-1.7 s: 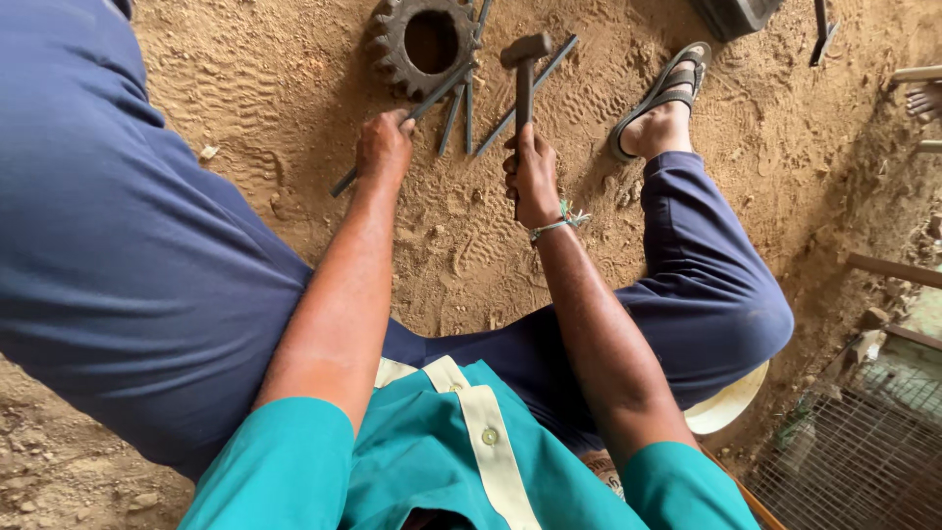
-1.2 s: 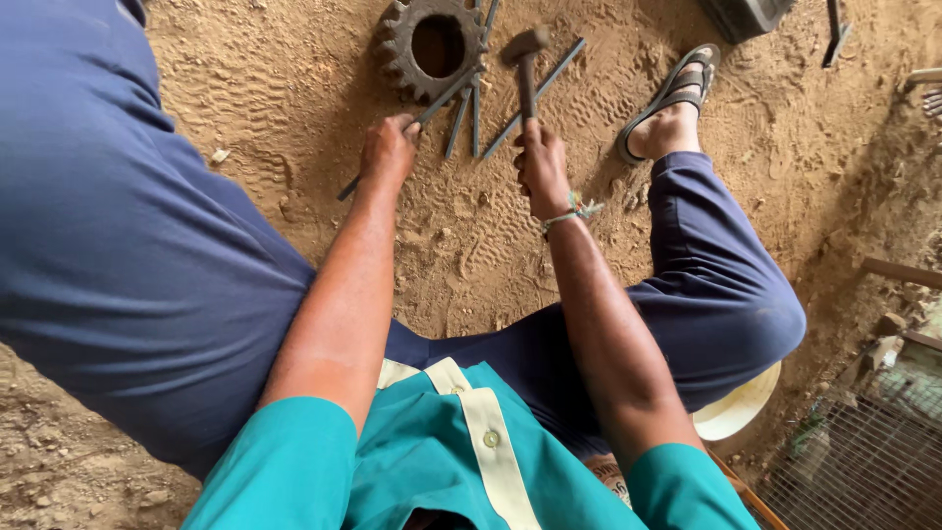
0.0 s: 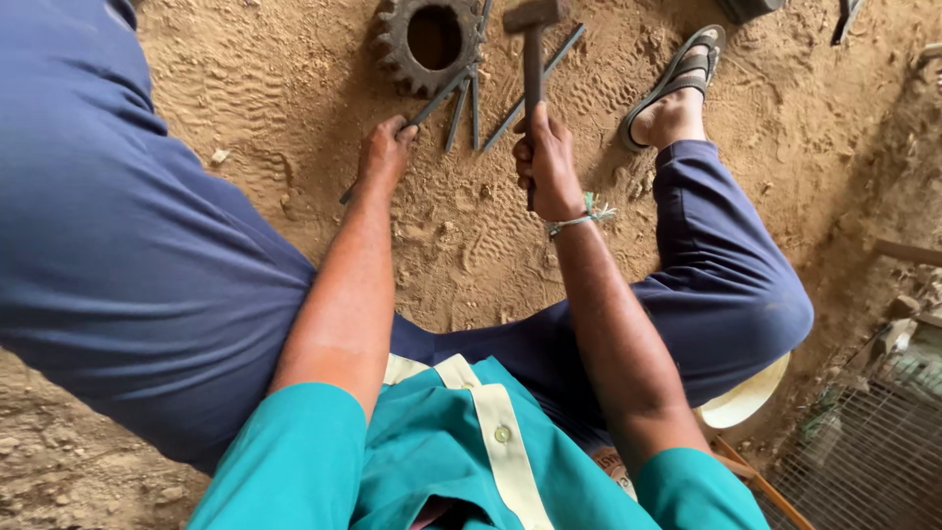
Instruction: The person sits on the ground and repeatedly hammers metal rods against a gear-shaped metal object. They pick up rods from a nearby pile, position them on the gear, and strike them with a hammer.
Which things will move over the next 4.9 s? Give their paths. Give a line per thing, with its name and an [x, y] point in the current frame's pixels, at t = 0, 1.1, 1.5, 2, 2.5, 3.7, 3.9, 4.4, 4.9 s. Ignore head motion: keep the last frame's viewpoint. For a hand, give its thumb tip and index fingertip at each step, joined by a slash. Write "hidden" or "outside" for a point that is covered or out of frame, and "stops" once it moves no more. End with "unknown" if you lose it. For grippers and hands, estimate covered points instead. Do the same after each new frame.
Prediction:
hammer: [534, 85] [544, 93] [527, 83] [533, 85] [536, 83] [514, 109] [530, 89] [558, 74] [778, 91]
square metal rod: [408, 130] [422, 126] [425, 128] [428, 125] [428, 126] [431, 125] [429, 122] [465, 140] [517, 34]
left hand: [415, 130]/[411, 126] [428, 126]/[421, 125] [426, 123]/[422, 130] [429, 123]/[422, 131] [432, 122]/[423, 130] [433, 119]/[430, 134] [427, 123]/[424, 131] [470, 125]/[477, 108] [540, 51]/[529, 37]
right hand: [544, 107]/[524, 136] [554, 110]/[533, 134] [528, 115]/[521, 123] [531, 126]/[522, 131] [536, 118]/[524, 127] [522, 134]/[512, 144] [534, 122]/[521, 132] [556, 105]/[540, 114] [788, 44]/[762, 61]

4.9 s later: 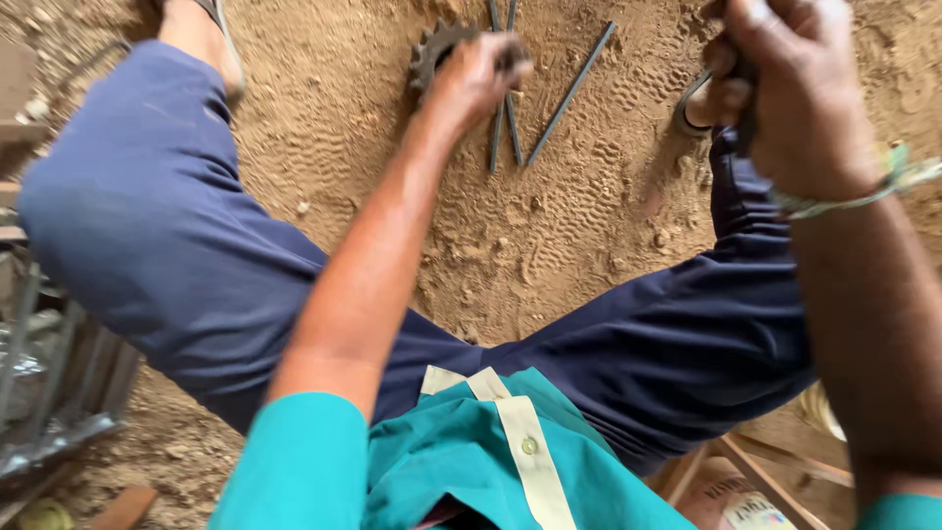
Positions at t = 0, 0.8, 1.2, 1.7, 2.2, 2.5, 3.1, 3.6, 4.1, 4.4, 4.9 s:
hammer: [745, 52] outside outside outside [644, 1] [579, 15] outside outside [616, 19] [616, 25] outside
square metal rod: [508, 59] outside outside outside outside outside outside outside outside [465, 4] outside
left hand: [531, 69]/[523, 58] [509, 15]/[480, 6] [505, 18]/[476, 5] [500, 8]/outside outside [494, 2]/outside [494, 7]/outside outside [479, 8]/outside [467, 1]/outside [482, 22]/[488, 13]
right hand: [736, 2]/[719, 25] outside/[642, 8] [645, 20]/[624, 37] [639, 51]/[640, 33] [648, 47]/[643, 49] [602, 61]/[605, 58] [630, 45]/[624, 31] [620, 39]/[620, 41] [611, 64]/[610, 51] [629, 74]/[631, 65] [661, 23]/[642, 47]

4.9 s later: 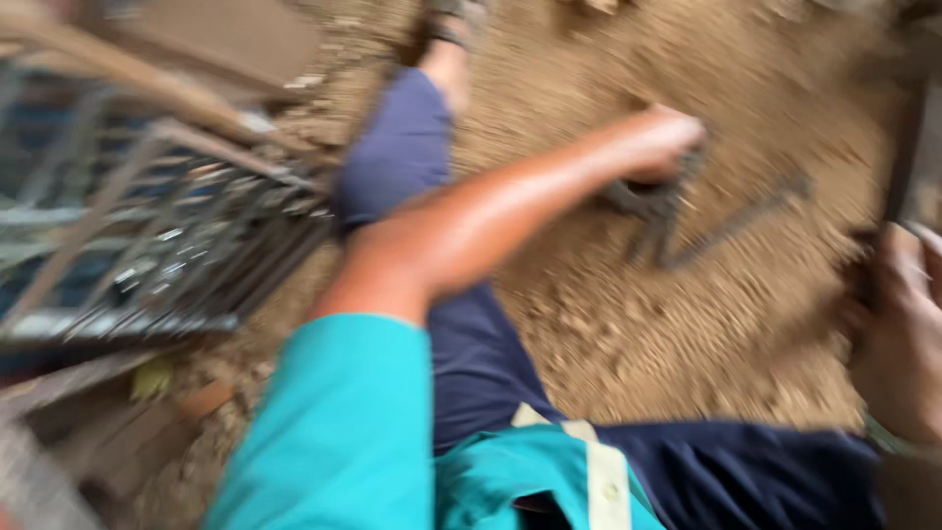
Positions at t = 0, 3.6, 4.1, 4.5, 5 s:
hammer: [908, 184] hidden outside outside outside
square metal rod: [683, 201] [683, 201] [683, 201] [750, 175] [725, 166]
left hand: [675, 156]/[683, 151] [463, 373]/[460, 361] [729, 214]/[732, 205] [735, 241]/[720, 231] [712, 226]/[703, 214]

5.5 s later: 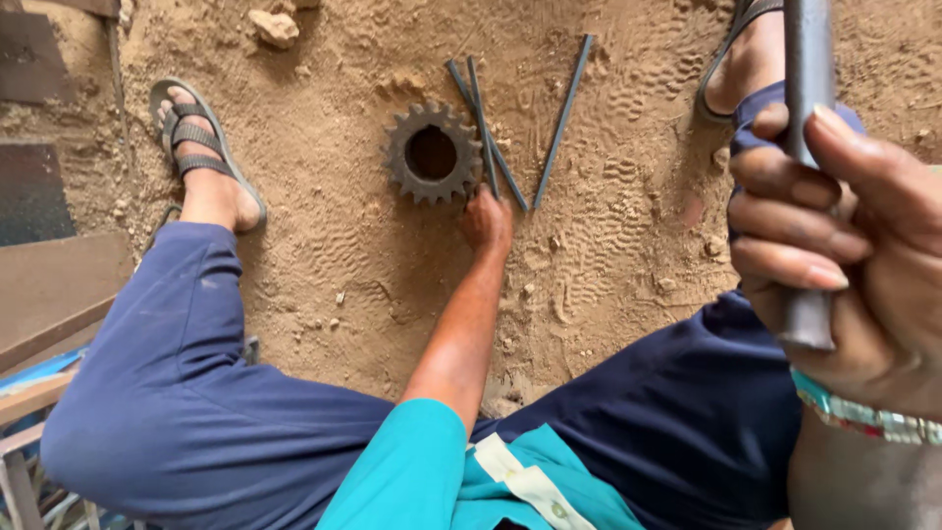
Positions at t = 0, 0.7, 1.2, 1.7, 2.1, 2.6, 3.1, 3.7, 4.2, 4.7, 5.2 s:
hammer: [810, 88] [665, 148] [531, 211] [490, 183] [483, 184] [484, 184] [488, 167] [477, 164] [476, 170] stops
square metal rod: [483, 131] [439, 202] [442, 238] [433, 233] [417, 244] [398, 252] [393, 253] [402, 240] [407, 238] [396, 241] [392, 247]
left hand: [502, 200]/[492, 197] [468, 252]/[470, 244] [453, 253]/[463, 265] [443, 250]/[453, 256] [420, 247]/[425, 260] [402, 248]/[405, 261] [398, 250]/[401, 267] [406, 245]/[412, 262] [412, 245]/[415, 264] [396, 248]/[405, 263] [399, 250]/[402, 264]
right hand: [840, 119]/[771, 121] [666, 168]/[652, 180] [532, 223]/[533, 248] [504, 215]/[518, 213] [497, 217]/[518, 197] [501, 209]/[513, 190] [509, 200]/[518, 191] [499, 207]/[507, 205] [493, 209]/[502, 209] [501, 207]/[511, 195] [497, 211]/[505, 202]

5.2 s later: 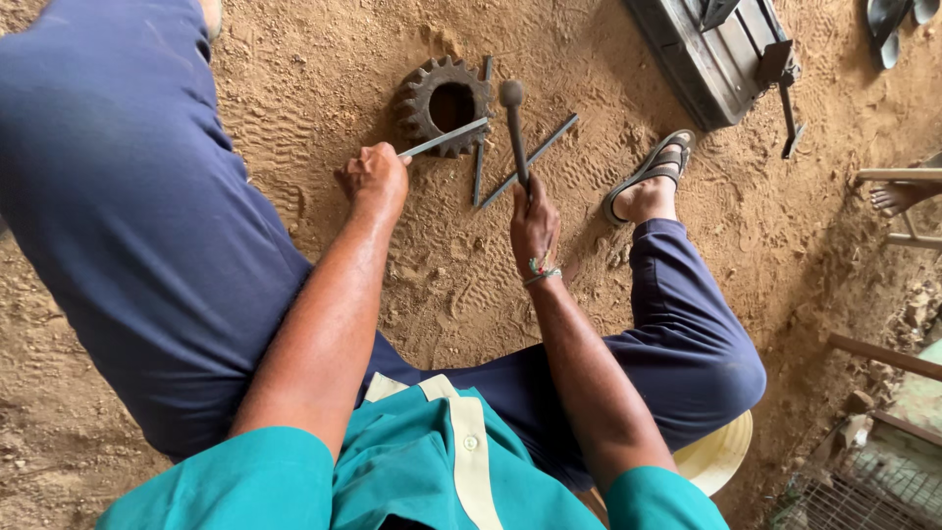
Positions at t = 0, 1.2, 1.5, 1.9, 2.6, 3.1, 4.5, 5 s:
hammer: [518, 147] [529, 157] [513, 163] [517, 149] [527, 155] [541, 157] [545, 156] [528, 150]
square metal rod: [412, 152] [413, 158] [413, 161] [413, 163] [412, 166] [409, 175] stops
left hand: [403, 160]/[390, 174] [397, 168]/[387, 177] [400, 169]/[387, 177] [398, 170]/[382, 191] [394, 178]/[378, 188] [393, 182]/[374, 198] [398, 193]/[384, 193] [399, 203]/[378, 201]
right hand: [519, 185]/[519, 184] [523, 187]/[520, 185] [513, 189]/[507, 197] [514, 184]/[511, 185] [523, 181]/[511, 188] [537, 176]/[519, 187] [545, 170]/[531, 183] [531, 173]/[516, 182]

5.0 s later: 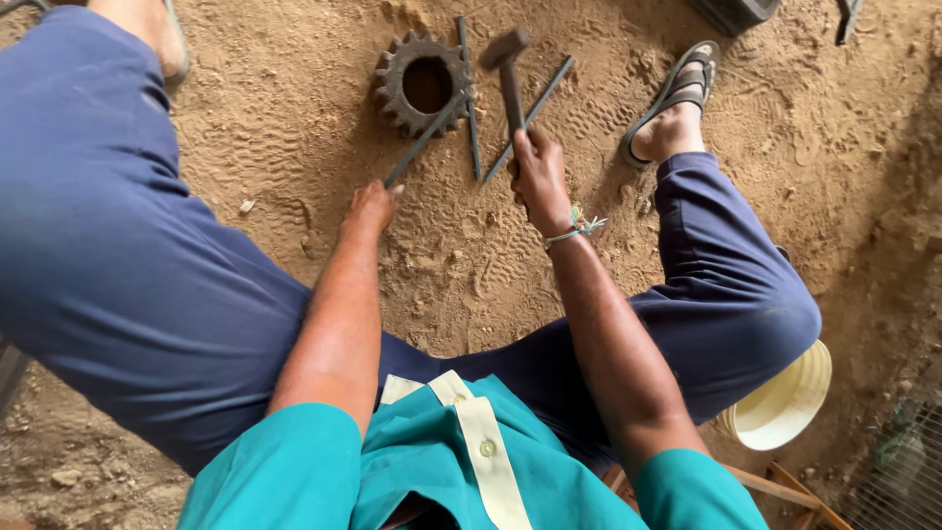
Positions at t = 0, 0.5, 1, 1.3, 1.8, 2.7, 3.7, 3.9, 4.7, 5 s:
hammer: [514, 109] [520, 123] [511, 111] [506, 109] [510, 124] [533, 118] [515, 104] [504, 119] [585, 95] [706, 82]
square metal rod: [406, 162] [411, 168] [408, 173] [405, 174] [422, 154] [416, 139] [419, 160] [422, 159] [491, 109] [519, 31]
left hand: [399, 190]/[380, 191] [405, 199]/[380, 189] [411, 191]/[386, 205] [412, 194]/[390, 211] [419, 159]/[407, 167] [408, 162]/[400, 170] [396, 189]/[400, 165] [405, 194]/[403, 167] [475, 103]/[512, 98] [540, 50]/[513, 58]
right hand: [520, 134]/[508, 146] [525, 142]/[519, 155] [515, 146]/[514, 140] [512, 144]/[512, 136] [517, 156]/[520, 150] [529, 143]/[529, 141] [522, 137]/[520, 136] [510, 149]/[508, 147] [579, 110]/[568, 114] [703, 57]/[687, 58]

